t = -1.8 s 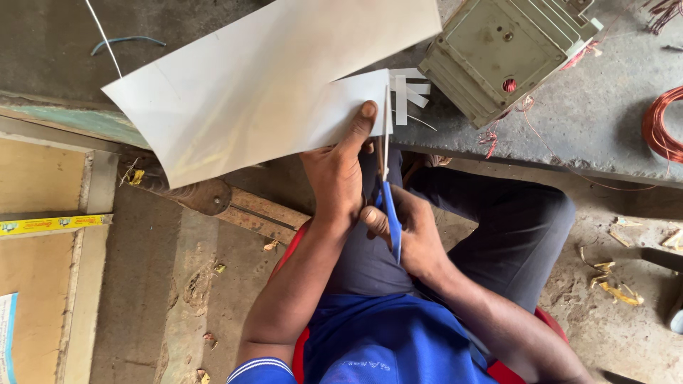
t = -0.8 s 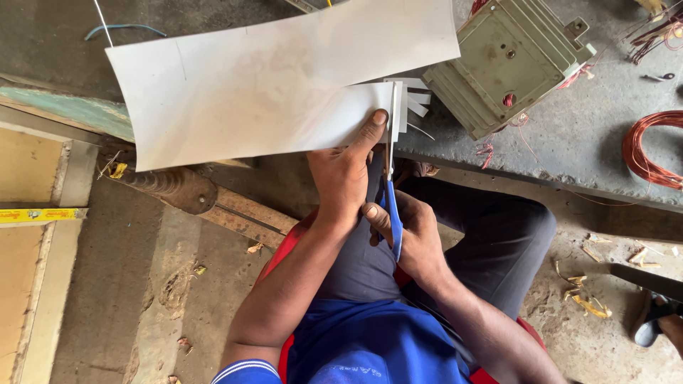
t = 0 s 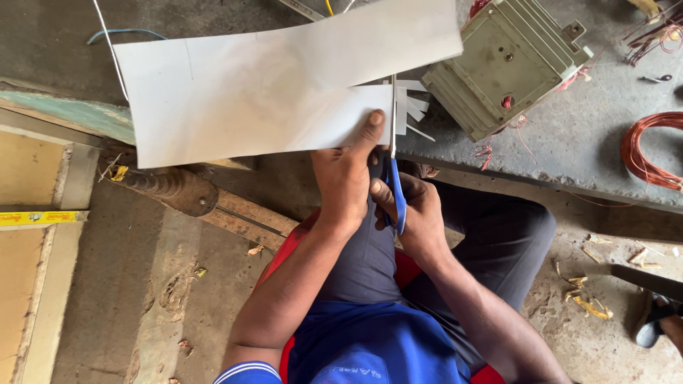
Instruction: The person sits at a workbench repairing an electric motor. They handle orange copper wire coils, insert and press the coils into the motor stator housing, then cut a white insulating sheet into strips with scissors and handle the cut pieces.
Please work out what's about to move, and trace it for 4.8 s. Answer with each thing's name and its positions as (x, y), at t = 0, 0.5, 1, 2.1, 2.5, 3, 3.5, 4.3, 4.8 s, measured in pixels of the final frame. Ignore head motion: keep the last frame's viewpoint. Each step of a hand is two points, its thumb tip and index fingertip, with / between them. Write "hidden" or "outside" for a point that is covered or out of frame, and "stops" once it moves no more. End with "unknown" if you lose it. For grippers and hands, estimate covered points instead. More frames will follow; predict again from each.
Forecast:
large white insulating sheet: (283, 87) (274, 103) (257, 92) (281, 103) (276, 99) (274, 101) (275, 98) (289, 96) (289, 99)
blue-handled scissors: (393, 158) (410, 124) (396, 223) (384, 189) (372, 185) (367, 184) (374, 166) (378, 198) (386, 185)
left hand: (380, 117)/(379, 120) (354, 148)/(358, 140) (326, 124)/(323, 120) (366, 136)/(353, 125) (354, 137)/(341, 123) (351, 134)/(338, 120) (360, 130)/(347, 117) (359, 130)/(354, 126) (365, 130)/(362, 131)
right hand: (373, 186)/(372, 196) (366, 163)/(368, 156) (374, 260)/(371, 247) (364, 216)/(370, 227) (349, 218)/(361, 230) (347, 216)/(360, 231) (356, 196)/(361, 211) (360, 230)/(362, 233) (366, 216)/(369, 221)

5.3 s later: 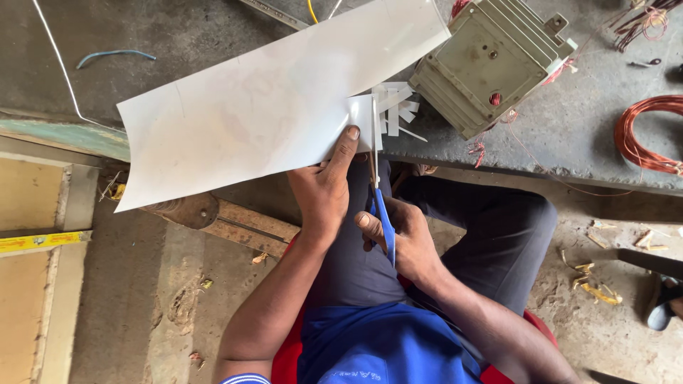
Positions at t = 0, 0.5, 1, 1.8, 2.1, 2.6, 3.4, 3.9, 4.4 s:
large white insulating sheet: (275, 107) (272, 113) (278, 115) (265, 103) (287, 95) (286, 103) (287, 100) (280, 106) (284, 110)
blue-handled scissors: (377, 186) (369, 185) (376, 175) (371, 212) (380, 197) (381, 189) (359, 192) (357, 189) (363, 173)
left hand: (353, 133)/(347, 130) (345, 133)/(343, 133) (353, 135)/(351, 135) (331, 130)/(329, 129) (360, 134)/(357, 137) (361, 135)/(359, 135) (339, 140)/(333, 136) (337, 138)/(332, 138) (343, 141)/(342, 139)
right hand: (357, 217)/(364, 224) (351, 218)/(359, 228) (359, 203)/(366, 219) (354, 245)/(355, 238) (365, 227)/(363, 231) (360, 222)/(359, 222) (339, 223)/(351, 234) (338, 224)/(351, 235) (347, 203)/(352, 215)

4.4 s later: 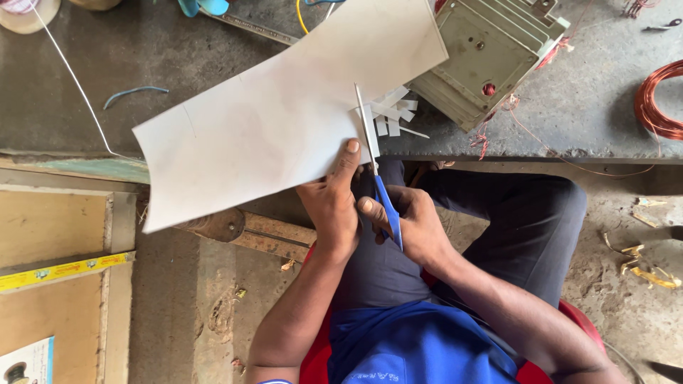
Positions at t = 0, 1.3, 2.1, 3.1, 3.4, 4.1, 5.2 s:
large white insulating sheet: (288, 123) outside outside outside stops
blue-handled scissors: (376, 174) (616, 315) outside outside stops
pile of small white strips: (393, 112) (393, 112) (393, 112) (393, 112) (388, 107) (348, 104) (320, 100)
left hand: (351, 145)/(351, 143) outside outside (406, 194)/(378, 142) (405, 196)/(410, 123) (393, 205)/(378, 133) (441, 260)/(440, 240)
right hand: (363, 205)/(370, 217) (616, 338)/(566, 317) outside (466, 300)/(440, 256) (408, 204)/(422, 157) (417, 203)/(410, 126) (443, 268)/(453, 254)

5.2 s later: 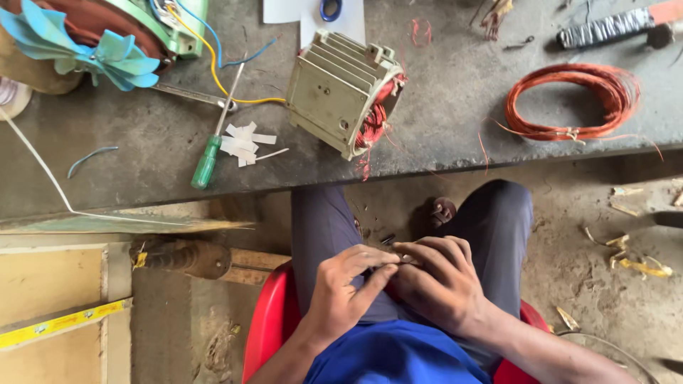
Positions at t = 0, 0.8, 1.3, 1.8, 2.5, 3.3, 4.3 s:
single small white strip: (401, 259) (427, 251) (428, 254) (424, 262) (424, 264) (427, 256) (407, 250)
left hand: (394, 274)/(391, 255) (413, 260)/(419, 245) (423, 261)/(423, 245) (416, 263)/(422, 253) (402, 261)/(409, 259) (417, 267)/(418, 252) (403, 258)/(399, 244)
right hand: (401, 282)/(404, 268) (429, 262)/(438, 244) (429, 260)/(441, 247) (432, 265)/(438, 259) (441, 266)/(447, 256) (426, 271)/(437, 253) (414, 266)/(417, 249)

